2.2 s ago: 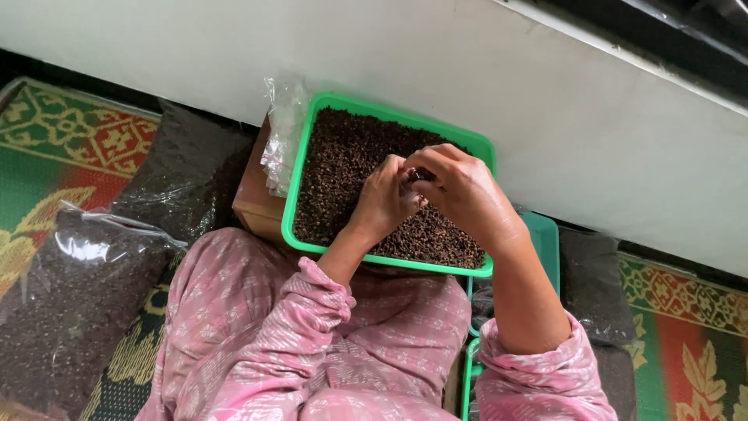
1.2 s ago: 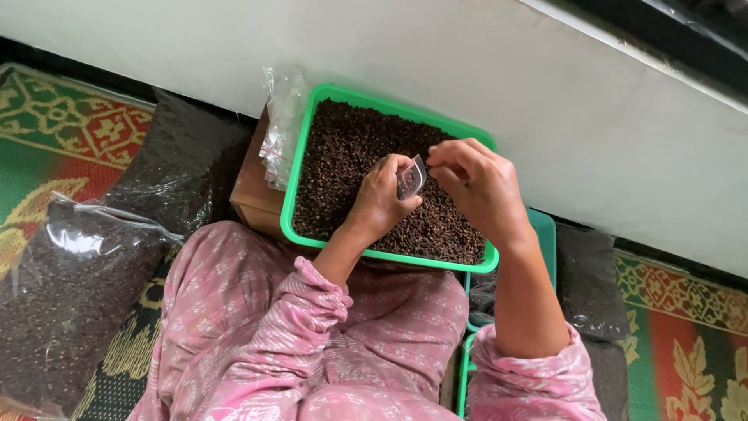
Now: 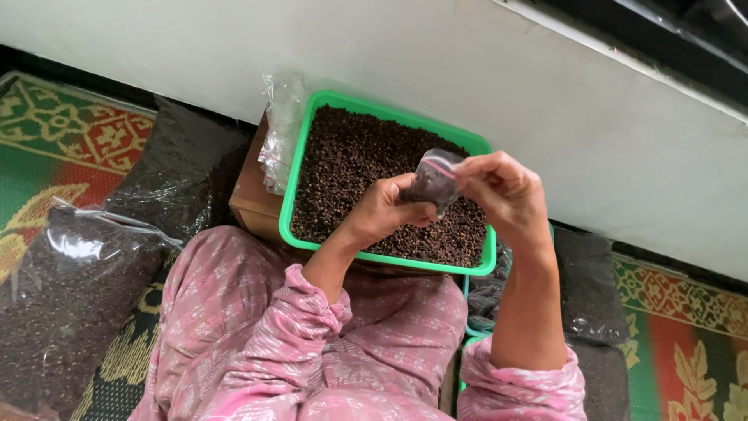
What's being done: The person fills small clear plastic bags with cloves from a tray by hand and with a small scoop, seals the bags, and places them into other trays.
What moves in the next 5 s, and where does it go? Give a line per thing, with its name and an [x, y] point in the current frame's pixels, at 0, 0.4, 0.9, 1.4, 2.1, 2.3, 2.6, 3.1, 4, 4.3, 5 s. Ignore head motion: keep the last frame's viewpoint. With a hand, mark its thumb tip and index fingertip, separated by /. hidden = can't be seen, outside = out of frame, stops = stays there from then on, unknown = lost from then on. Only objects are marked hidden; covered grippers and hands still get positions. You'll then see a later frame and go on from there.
small clear zip bag of cloves: [434, 181] [442, 189] [456, 213] [560, 302] [546, 233] [531, 232] [518, 220] [511, 215] hidden hidden hidden
left hand: [438, 210]/[438, 195] [442, 188]/[442, 175] [458, 200]/[459, 199] [439, 223]/[453, 218] [431, 228]/[448, 223] [443, 228]/[450, 224] [443, 222]/[449, 222] [442, 224]/[447, 225] [254, 170]/[263, 166] [243, 156]/[241, 148] [259, 146]/[257, 148]
right hand: [452, 181]/[457, 171] [461, 181]/[471, 164] [459, 206]/[464, 202] [574, 304]/[573, 302] [560, 234]/[557, 237] [541, 237]/[542, 237] [534, 217]/[533, 222] [524, 217]/[532, 212] [464, 216]/[458, 210] [460, 217]/[454, 210] [455, 217]/[448, 210]

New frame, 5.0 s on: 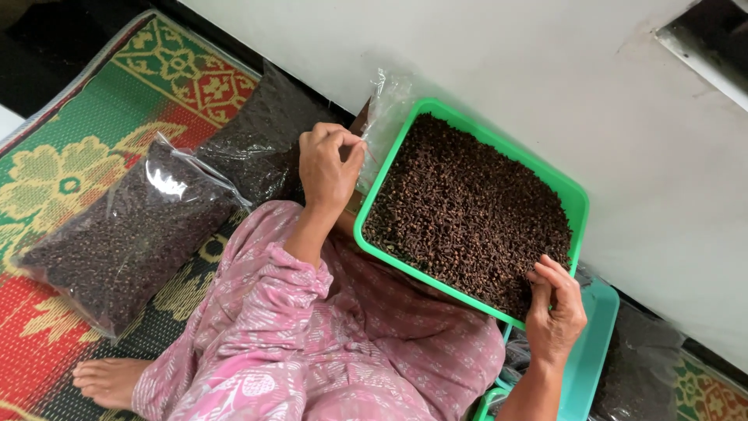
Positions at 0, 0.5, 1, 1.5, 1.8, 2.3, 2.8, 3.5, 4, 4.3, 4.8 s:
small clear zip bag of cloves: [369, 143] [461, 187] [493, 274] [495, 267] [500, 262] [499, 268] [495, 262] [537, 249] [530, 256] [520, 249] [519, 253]
left hand: [362, 146]/[359, 147] [456, 199]/[459, 195] [519, 261]/[494, 254] [521, 257]/[493, 249] [525, 256]/[490, 254] [492, 254]/[521, 242] [494, 243]/[484, 241] [514, 267]/[497, 208] [507, 236]/[503, 242] [515, 251]/[518, 195] [517, 271]/[528, 226]
right hand: [542, 277]/[537, 267] [544, 267]/[546, 255] [504, 262]/[529, 231] [507, 278]/[536, 241] [497, 267]/[527, 237] [499, 271]/[528, 240] [514, 277]/[528, 258] [548, 267]/[550, 262] [537, 274]/[543, 263] [530, 264]/[526, 256] [504, 269]/[511, 255]

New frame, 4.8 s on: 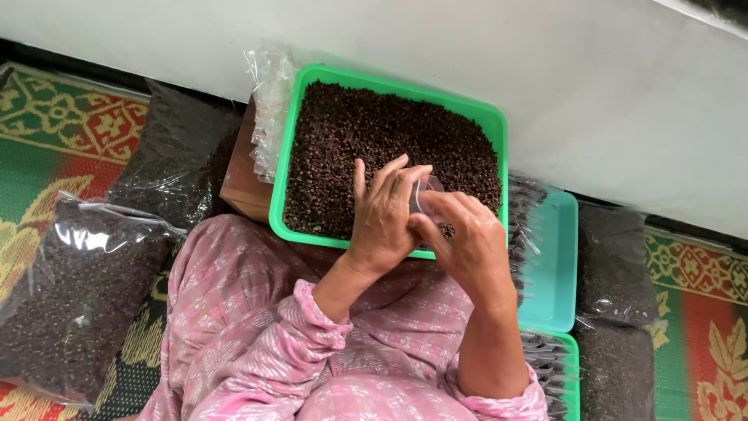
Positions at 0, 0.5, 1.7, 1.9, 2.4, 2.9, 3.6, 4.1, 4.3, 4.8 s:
small clear zip bag of cloves: [425, 196] [380, 177] [393, 190] [393, 196] [395, 186] [388, 176] [404, 163] [404, 158] [400, 162] [394, 169]
left hand: [434, 214]/[427, 167] [411, 188]/[384, 149] [413, 208]/[401, 175] [416, 206]/[403, 177] [409, 201]/[400, 163] [409, 185]/[391, 157] [417, 171]/[400, 150] [418, 177]/[402, 150] [415, 179]/[401, 140] [410, 183]/[399, 156]
right hand: [412, 217]/[417, 201] [451, 243]/[469, 193] [391, 216]/[395, 205] [396, 202]/[402, 200] [394, 201]/[387, 172] [429, 225]/[439, 174] [443, 170]/[439, 153] [421, 151]/[410, 129] [455, 205]/[449, 159] [408, 230]/[423, 174]

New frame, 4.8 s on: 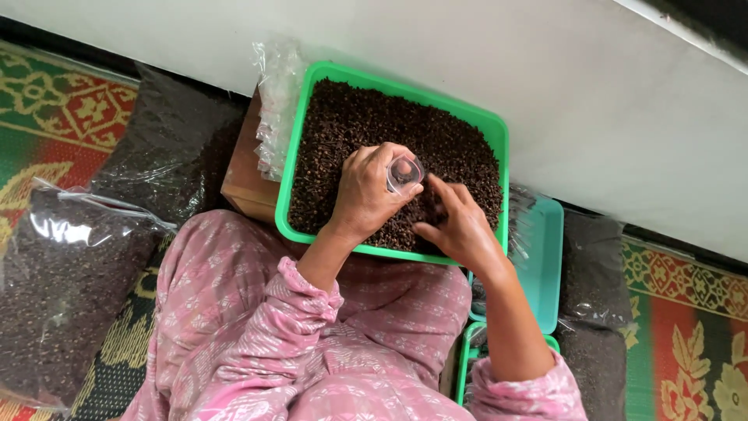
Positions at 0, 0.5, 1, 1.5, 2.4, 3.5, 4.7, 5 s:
small clear zip bag of cloves: [404, 173] [412, 166] [416, 162] [404, 165] [412, 165] [409, 163] [443, 173] [447, 174]
left hand: [420, 187]/[411, 160] [422, 175]/[414, 158] [427, 182]/[410, 161] [422, 178]/[409, 162] [422, 177]/[406, 159] [418, 181]/[409, 153] [454, 196]/[450, 168] [453, 197]/[456, 155]
right hand: [413, 233]/[430, 178] [438, 181]/[437, 164] [423, 159]/[414, 134] [407, 186]/[406, 157] [415, 171]/[404, 146] [425, 156]/[418, 144] [466, 182]/[463, 161] [481, 178]/[475, 171]

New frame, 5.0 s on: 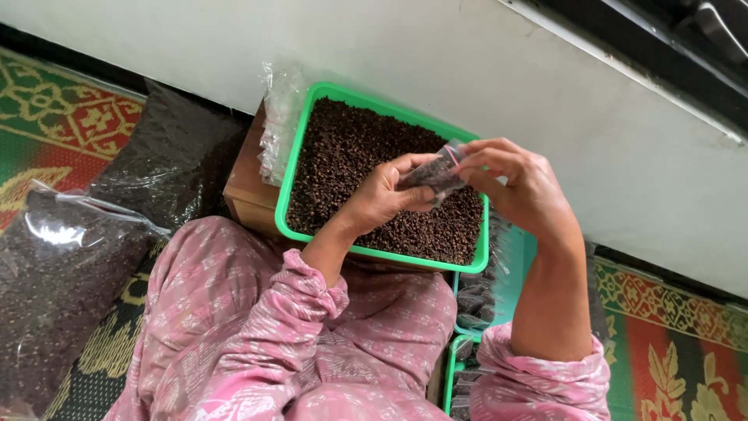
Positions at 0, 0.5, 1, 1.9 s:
small clear zip bag of cloves: [435, 174] [442, 173] [450, 181] [533, 250]
left hand: [440, 194]/[443, 160] [440, 218]/[447, 168] [458, 179]/[456, 161] [436, 229]/[445, 226]
right hand: [465, 177]/[460, 171] [462, 160]/[465, 157] [466, 177]/[470, 151] [549, 256]/[545, 254]

